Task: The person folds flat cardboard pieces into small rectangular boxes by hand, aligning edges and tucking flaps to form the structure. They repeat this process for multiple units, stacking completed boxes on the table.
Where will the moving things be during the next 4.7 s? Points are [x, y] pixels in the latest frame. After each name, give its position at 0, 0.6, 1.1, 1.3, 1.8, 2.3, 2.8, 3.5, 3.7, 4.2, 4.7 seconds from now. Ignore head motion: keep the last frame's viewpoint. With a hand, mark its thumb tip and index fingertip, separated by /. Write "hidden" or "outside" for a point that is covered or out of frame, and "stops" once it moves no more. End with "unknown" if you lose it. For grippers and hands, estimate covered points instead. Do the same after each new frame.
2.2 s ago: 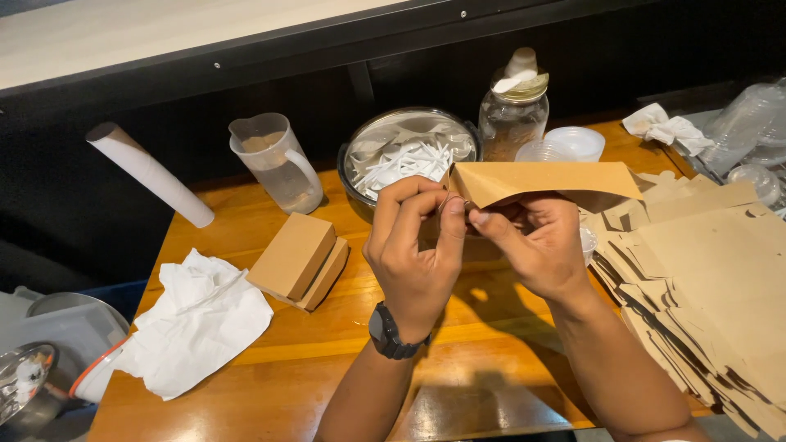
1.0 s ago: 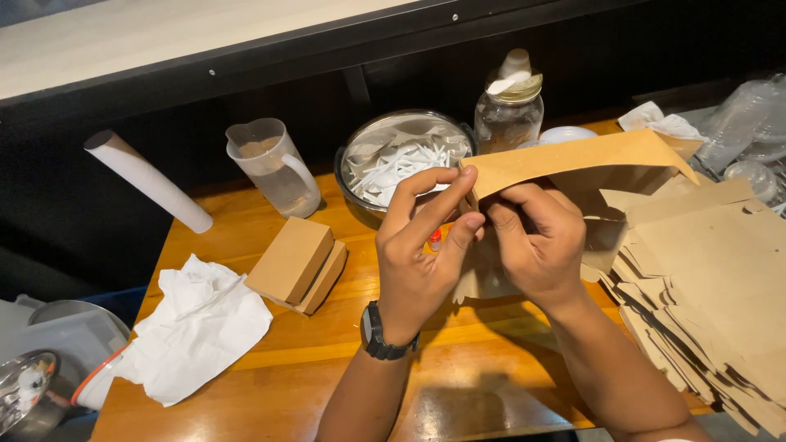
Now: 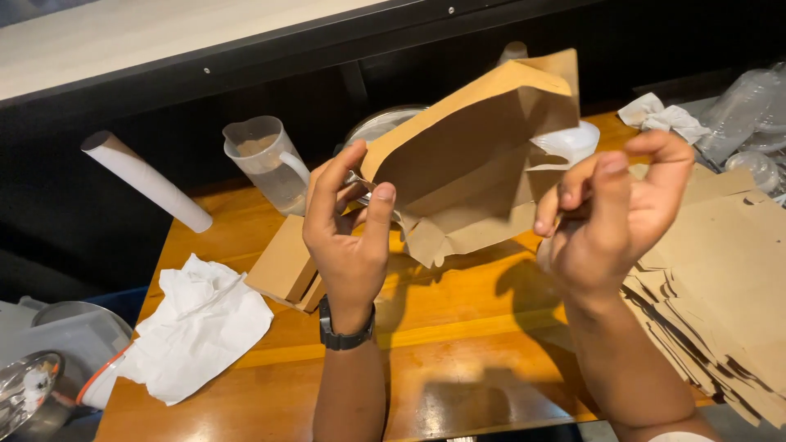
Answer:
brown cardboard box blank: [473, 153] [516, 170] [434, 197] [422, 204] [399, 192] [390, 189] [390, 189] [389, 190] [389, 190] [391, 188] [404, 201]
left hand: [383, 185]/[363, 150] [472, 249]/[468, 224] [449, 217]/[446, 220] [457, 220]/[452, 225] [446, 218]/[441, 224] [449, 221]/[445, 226] [449, 221]/[443, 228] [449, 222]/[443, 231] [450, 221]/[443, 230] [447, 216]/[442, 219] [472, 226]/[462, 227]
right hand: [603, 152]/[616, 147] [540, 197]/[557, 146] [477, 217]/[474, 185] [492, 206]/[489, 169] [466, 225]/[486, 180] [495, 201]/[483, 192] [491, 206]/[481, 198] [483, 215]/[479, 201] [483, 215]/[479, 200] [488, 214]/[482, 208] [490, 215]/[495, 215]

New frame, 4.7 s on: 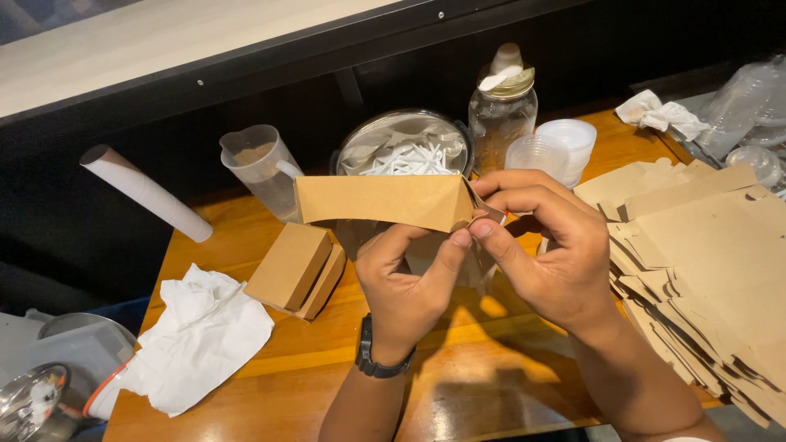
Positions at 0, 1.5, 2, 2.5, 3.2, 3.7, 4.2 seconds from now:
brown cardboard box blank: [393, 209] [390, 217] [382, 230] [368, 252] [374, 268] [377, 257] [377, 254]
left hand: [462, 232]/[453, 233] [459, 231]/[454, 228] [446, 229]/[444, 225] [449, 270]/[440, 261] [443, 275]/[460, 274] [447, 272]/[460, 269] [444, 274]/[452, 265]
right hand: [479, 220]/[485, 219] [482, 213]/[475, 205] [479, 219]/[468, 209] [468, 288]/[467, 206] [464, 280]/[472, 211] [458, 273]/[472, 204] [455, 278]/[470, 202]

